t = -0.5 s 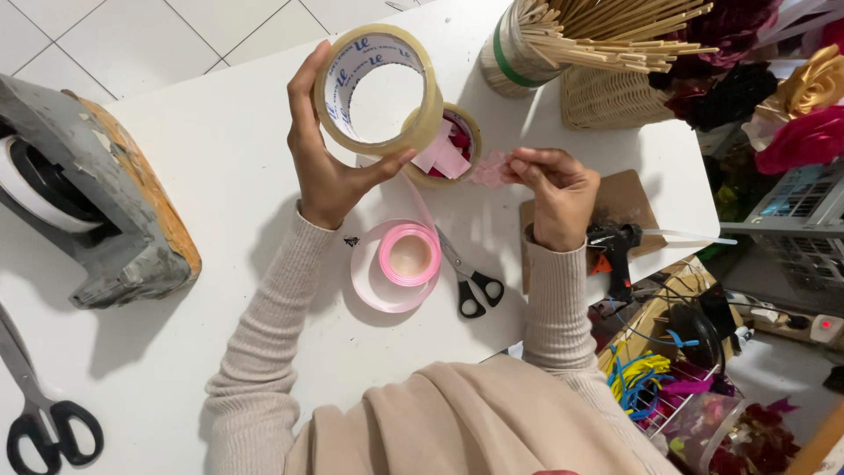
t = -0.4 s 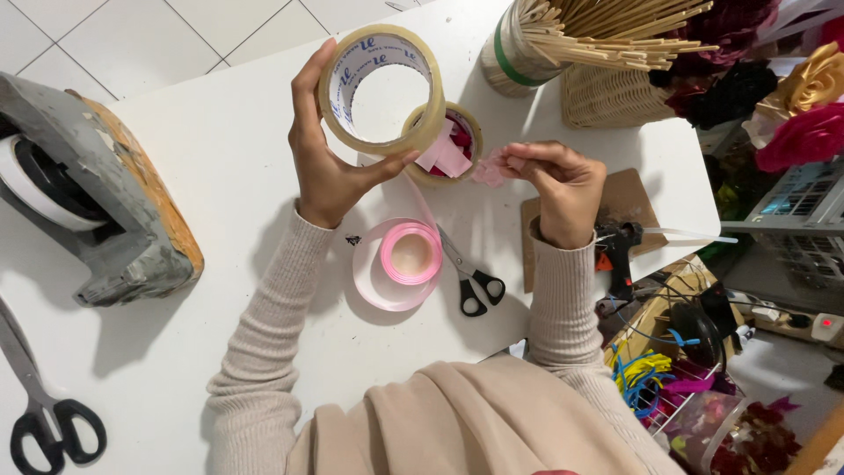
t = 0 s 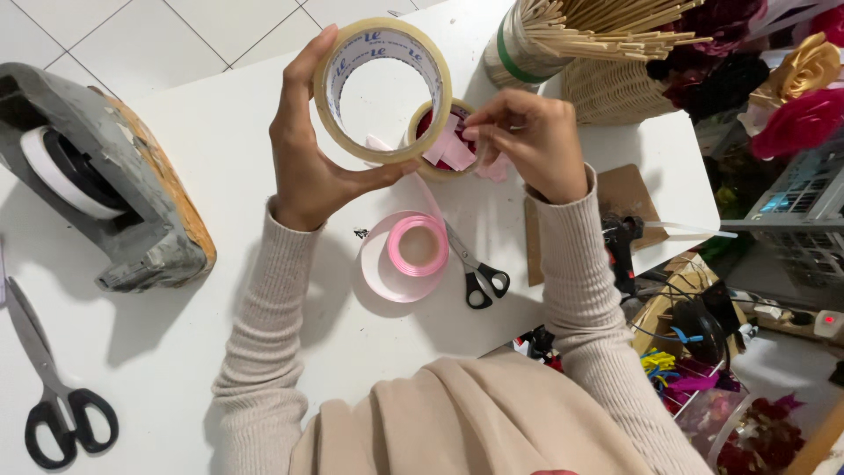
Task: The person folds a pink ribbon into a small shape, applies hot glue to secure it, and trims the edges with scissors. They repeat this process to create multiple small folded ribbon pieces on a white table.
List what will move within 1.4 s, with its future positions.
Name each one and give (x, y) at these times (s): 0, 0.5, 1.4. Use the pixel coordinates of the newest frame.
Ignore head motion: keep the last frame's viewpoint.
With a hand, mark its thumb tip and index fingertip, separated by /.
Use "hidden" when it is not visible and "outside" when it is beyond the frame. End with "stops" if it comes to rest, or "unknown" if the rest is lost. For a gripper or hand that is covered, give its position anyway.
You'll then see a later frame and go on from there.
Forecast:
large roll of clear tape: (382, 91) (311, 151) (309, 221)
left hand: (418, 159)/(324, 38) (372, 232)/(221, 88) (379, 279)/(207, 173)
right hand: (461, 129)/(471, 126) (431, 60)/outside (467, 120)/(447, 120)

